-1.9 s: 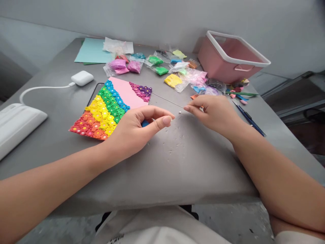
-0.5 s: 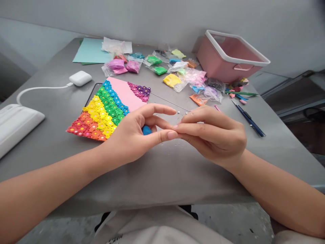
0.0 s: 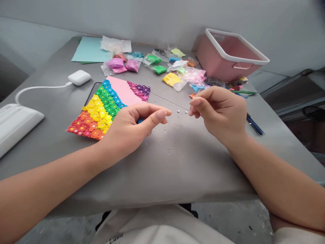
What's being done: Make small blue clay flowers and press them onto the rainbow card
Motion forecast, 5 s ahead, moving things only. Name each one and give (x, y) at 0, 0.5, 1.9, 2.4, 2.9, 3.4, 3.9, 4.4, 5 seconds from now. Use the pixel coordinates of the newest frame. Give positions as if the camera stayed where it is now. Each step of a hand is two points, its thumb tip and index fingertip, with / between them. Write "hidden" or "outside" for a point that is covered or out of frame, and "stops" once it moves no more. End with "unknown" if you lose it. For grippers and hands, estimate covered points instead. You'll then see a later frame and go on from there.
blue clay lump: (141, 121) (140, 121) (140, 121) (140, 121) (145, 121) (144, 120) (147, 123) (147, 123) (144, 120)
tiny white clay ball: hidden hidden (182, 103) (184, 102) (172, 104) stops
left hand: (173, 112)/(170, 115) (172, 108)/(169, 116) (171, 111)/(166, 119) (170, 111)/(167, 119) (173, 112)/(171, 115) (173, 112)/(166, 113) (179, 121)/(164, 106) (182, 121)/(167, 106) (179, 119)/(166, 114)
right hand: (191, 98)/(193, 108) (186, 96)/(189, 104) (184, 101)/(182, 105) (182, 100)/(187, 105) (176, 104)/(172, 106) (188, 94)/(186, 83) (174, 123)/(171, 127) (193, 110)/(191, 115) (191, 91)/(188, 104)

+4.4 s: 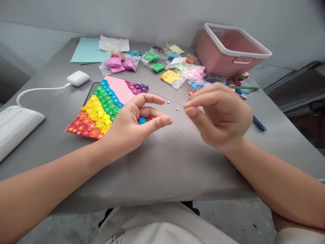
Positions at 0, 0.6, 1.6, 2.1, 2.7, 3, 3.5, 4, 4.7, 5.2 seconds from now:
blue clay lump: (143, 121) (140, 119) (138, 117) (138, 116) (139, 117) (140, 118) (142, 120) (142, 120) (138, 118) (138, 116)
left hand: (177, 118)/(163, 104) (174, 117)/(162, 113) (171, 110)/(163, 113) (171, 108)/(164, 112) (168, 109)/(167, 108) (172, 113)/(166, 110) (176, 120)/(164, 105) (175, 118)/(166, 100) (169, 112)/(164, 107) (169, 108)/(164, 107)
right hand: (188, 107)/(186, 113) (187, 88)/(185, 101) (174, 100)/(175, 104) (179, 99)/(171, 99) (180, 103)/(170, 99) (178, 100)/(170, 98) (168, 120)/(164, 122) (175, 117)/(173, 121) (191, 88)/(184, 102) (183, 96)/(183, 101)

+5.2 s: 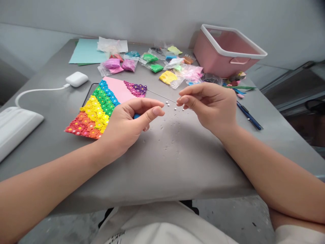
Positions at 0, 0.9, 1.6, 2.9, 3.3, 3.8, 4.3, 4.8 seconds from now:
tiny white clay ball: (177, 102) hidden (158, 98) (159, 100) (159, 100) hidden hidden hidden
left hand: (167, 108)/(162, 106) (156, 106)/(156, 103) (153, 102)/(153, 101) (147, 104)/(145, 98) (147, 97)/(145, 100) (143, 104)/(145, 99) (157, 101)/(152, 101) (167, 118)/(156, 104)
right hand: (180, 95)/(181, 100) (177, 90)/(179, 94) (160, 99)/(158, 100) (165, 95)/(173, 102) (163, 110)/(158, 109) (160, 101)/(159, 102) (155, 104)/(149, 99) (163, 117)/(153, 119)

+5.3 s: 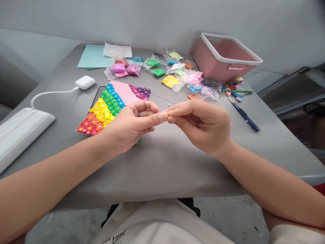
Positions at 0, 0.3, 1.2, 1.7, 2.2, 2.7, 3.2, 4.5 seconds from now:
left hand: (173, 117)/(157, 114) (170, 109)/(168, 115) (162, 94)/(153, 106) (154, 95)/(152, 98) (159, 99)/(152, 95) (151, 89)/(151, 93) (141, 94)/(144, 95) (144, 99)/(151, 97)
right hand: (170, 114)/(170, 119) (200, 70)/(193, 97) (165, 95)/(168, 98) (157, 102)/(162, 103) (154, 96)/(152, 96) (153, 97)/(153, 102) (164, 92)/(168, 98) (165, 110)/(164, 109)

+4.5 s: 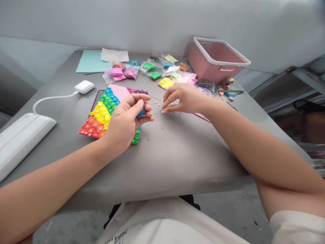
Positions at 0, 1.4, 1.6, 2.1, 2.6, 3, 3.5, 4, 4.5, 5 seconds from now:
blue clay lump: (142, 113) (133, 111) (135, 111) (134, 111) (131, 109) (132, 110) (131, 109) (133, 111) (132, 109) (136, 113)
left hand: (143, 102)/(148, 99) (156, 105)/(148, 98) (151, 101)/(155, 102) (155, 103)/(154, 102) (152, 98)/(151, 101) (152, 100)/(151, 100) (153, 98)/(151, 101) (154, 101)/(146, 96) (150, 98)/(147, 97) (140, 109)/(139, 96)
right hand: (162, 111)/(162, 111) (156, 103)/(157, 110) (172, 71)/(177, 89) (161, 96)/(165, 102) (161, 98)/(164, 102) (161, 103)/(165, 105) (157, 112)/(155, 112) (152, 109)/(148, 106) (151, 98)/(152, 100) (157, 97)/(159, 99)

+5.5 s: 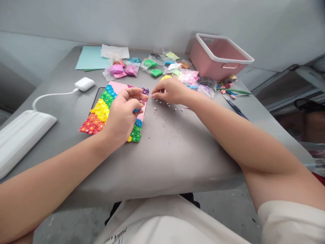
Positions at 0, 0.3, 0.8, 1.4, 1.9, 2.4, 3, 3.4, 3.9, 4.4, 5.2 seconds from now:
blue clay lump: (136, 110) (137, 111) (138, 112) (133, 109) (132, 107) (133, 107) (131, 105) (130, 104) (141, 115) (143, 117) (137, 112)
left hand: (142, 108)/(141, 93) (142, 108)/(143, 93) (142, 108)/(143, 95) (160, 100)/(150, 100) (152, 99)/(146, 98) (152, 98)/(146, 97) (149, 92)/(144, 94) (151, 94)/(144, 95) (169, 110)/(155, 107) (170, 115)/(152, 113) (162, 104)/(159, 102)
right hand: (155, 96)/(153, 97) (168, 99)/(166, 100) (169, 102)/(167, 104) (154, 100)/(154, 103) (172, 95)/(159, 95) (170, 98)/(156, 97) (166, 96)/(155, 95) (158, 92)/(156, 92) (159, 116)/(156, 109) (166, 116)/(169, 118) (170, 101)/(171, 104)

